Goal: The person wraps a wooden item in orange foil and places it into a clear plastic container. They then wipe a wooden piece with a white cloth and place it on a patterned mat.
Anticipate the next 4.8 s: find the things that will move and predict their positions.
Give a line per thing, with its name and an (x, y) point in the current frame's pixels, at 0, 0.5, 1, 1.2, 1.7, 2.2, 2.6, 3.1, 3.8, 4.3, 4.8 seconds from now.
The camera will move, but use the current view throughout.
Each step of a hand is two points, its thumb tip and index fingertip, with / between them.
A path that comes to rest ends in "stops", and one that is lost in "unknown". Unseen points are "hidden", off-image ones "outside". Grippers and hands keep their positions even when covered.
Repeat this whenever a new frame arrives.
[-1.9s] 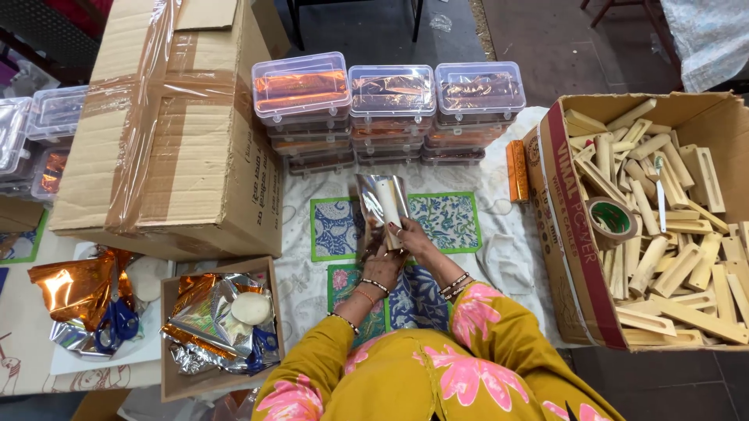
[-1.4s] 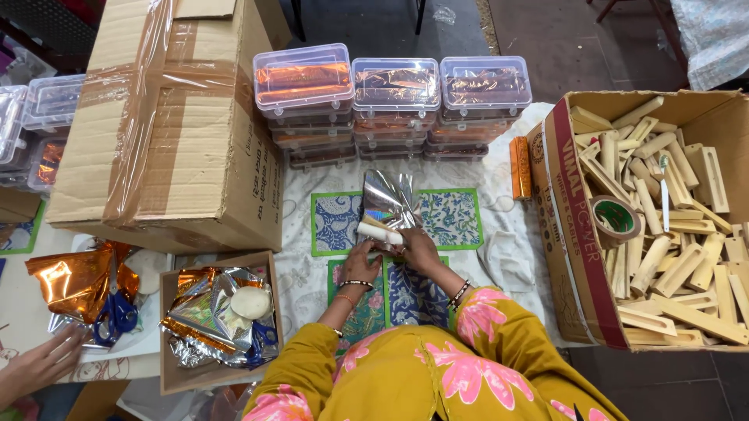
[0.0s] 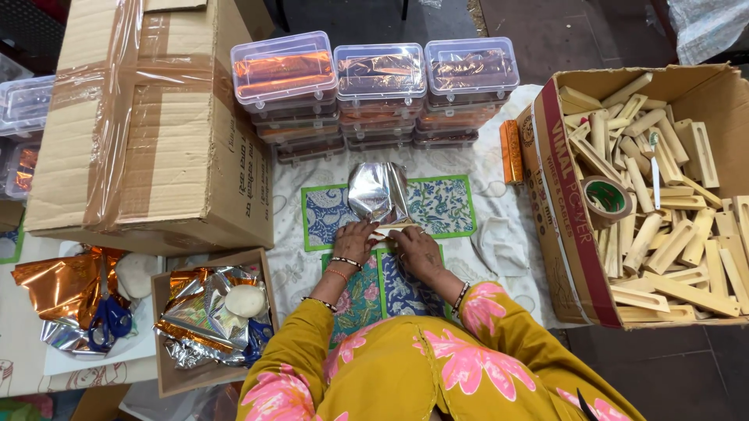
left hand: (371, 241)/(377, 222) (373, 243)/(378, 225) (384, 262)/(378, 229) (366, 246)/(373, 227) (366, 229)/(367, 225) (365, 249)/(360, 230) (356, 238)/(355, 233) (349, 223)/(354, 213) (362, 227)/(377, 215) (339, 221)/(342, 209) (365, 236)/(370, 214)
right hand: (398, 249)/(392, 234) (412, 263)/(408, 252) (417, 251)/(416, 241) (419, 236)/(420, 231) (416, 223)/(419, 218) (407, 230)/(407, 222) (408, 226)/(411, 222) (408, 220)/(412, 217) (430, 203)/(429, 197) (404, 228)/(396, 216) (405, 231)/(396, 212)

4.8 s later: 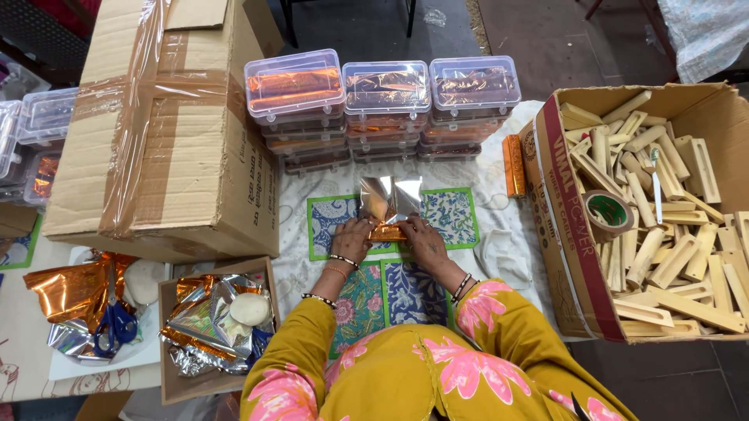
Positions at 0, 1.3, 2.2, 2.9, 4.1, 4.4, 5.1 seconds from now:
orange and silver foil sheet: (390, 208) (386, 216) (388, 215) (392, 215) (391, 216) (391, 217) (388, 227)
left hand: (368, 246)/(373, 224) (372, 254)/(378, 231) (370, 248)/(374, 229) (387, 239)/(386, 225) (367, 235)/(375, 220) (366, 228)/(377, 218) (367, 239)/(374, 222)
right hand: (407, 242)/(399, 223) (413, 252)/(406, 229) (421, 249)/(407, 228) (420, 249)/(408, 225) (419, 231)/(411, 216) (411, 241)/(404, 221) (413, 233)/(402, 219)

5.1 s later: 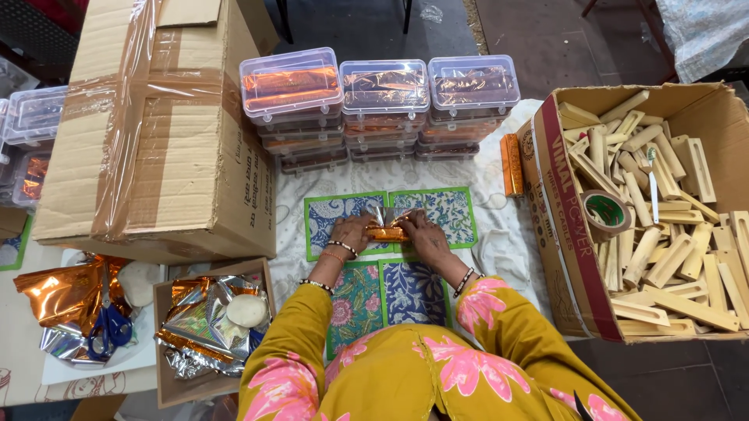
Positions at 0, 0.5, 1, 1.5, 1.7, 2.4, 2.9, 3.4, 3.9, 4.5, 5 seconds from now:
orange and silver foil sheet: (387, 227) (391, 222) (390, 232) (390, 230) (390, 234) (394, 233) (407, 221) (405, 215) (411, 221) (408, 223) (415, 223)
left hand: (366, 239)/(374, 222) (369, 235)/(378, 222) (368, 236)/(377, 224) (371, 238)/(376, 220) (373, 239)/(376, 226) (369, 231)/(374, 222) (389, 230)/(388, 184) (389, 222)/(385, 198) (375, 223)/(369, 207) (408, 238)/(408, 217) (375, 216)/(370, 201)
right hand: (413, 234)/(402, 220) (406, 247)/(405, 217) (413, 236)/(407, 226) (409, 243)/(405, 223) (413, 241)/(406, 225) (413, 252)/(411, 226) (433, 226)/(418, 224) (441, 216)/(424, 211) (438, 235)/(432, 212) (443, 234)/(433, 220) (452, 236)/(443, 222)

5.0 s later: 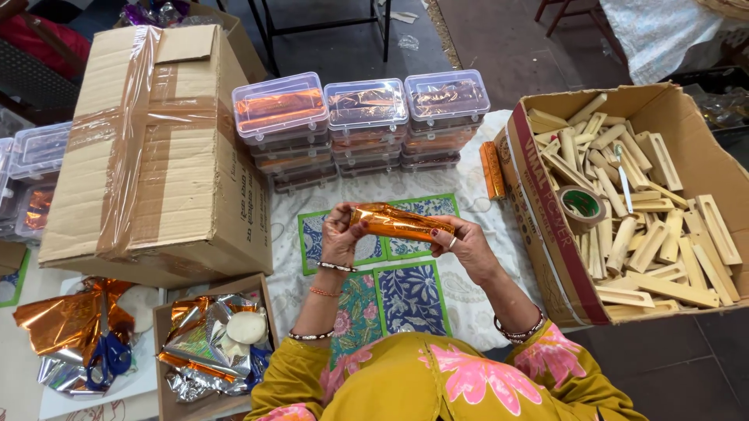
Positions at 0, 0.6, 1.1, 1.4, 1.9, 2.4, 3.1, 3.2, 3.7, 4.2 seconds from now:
orange and silver foil sheet: (401, 223) (408, 230) (438, 226) (458, 221) (467, 223) (473, 225) (436, 227) (430, 229) (422, 226) (412, 227)
left hand: (364, 220)/(358, 207) (388, 234)/(384, 221) (414, 233)/(406, 218) (389, 209)/(386, 204) (420, 214)/(426, 214) (412, 214)/(424, 216) (403, 232)/(401, 218) (395, 229)/(395, 217) (393, 229)/(390, 217) (376, 221)/(375, 216)
right hand: (437, 232)/(428, 221) (453, 233)/(437, 224) (466, 239)/(460, 218) (490, 233)/(485, 215) (503, 233)/(497, 215) (506, 228)/(498, 210) (468, 233)/(462, 217) (464, 232)/(457, 217) (460, 223)/(453, 214) (446, 240)/(441, 214)

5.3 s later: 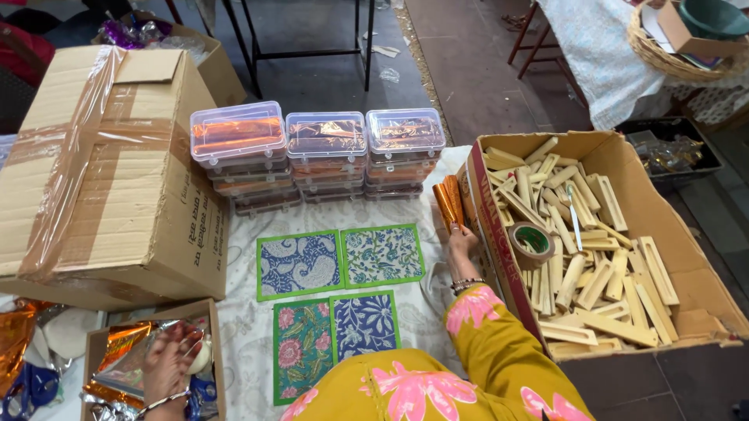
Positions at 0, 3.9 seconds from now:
orange and silver foil sheet: (446, 207) (425, 207)
left hand: (179, 329)/(183, 325) outside
right hand: (453, 222)/(456, 223) (388, 300)/(392, 293)

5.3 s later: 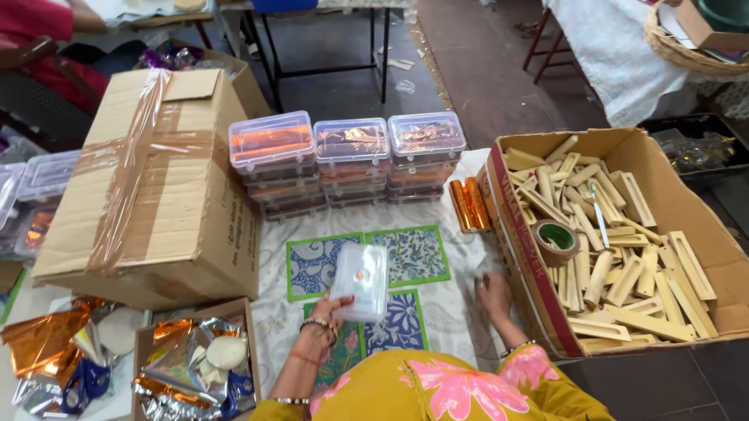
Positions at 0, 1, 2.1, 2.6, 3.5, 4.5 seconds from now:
clear plastic container: (360, 281) (355, 241) (360, 245) (367, 258) (374, 264) (385, 273)
white cloth: (481, 288) (368, 257) (356, 283) (380, 277) (412, 245) (393, 235)
left hand: (350, 300)/(346, 288) (346, 265)/(331, 242) (345, 262)/(339, 247) (362, 266)/(358, 250) (366, 263)/(358, 248) (376, 261)/(350, 245)
right hand: (477, 281)/(478, 273) (365, 279)/(372, 276) (363, 279)/(362, 248) (379, 257)/(387, 228) (418, 238)/(417, 219) (398, 233)/(401, 213)

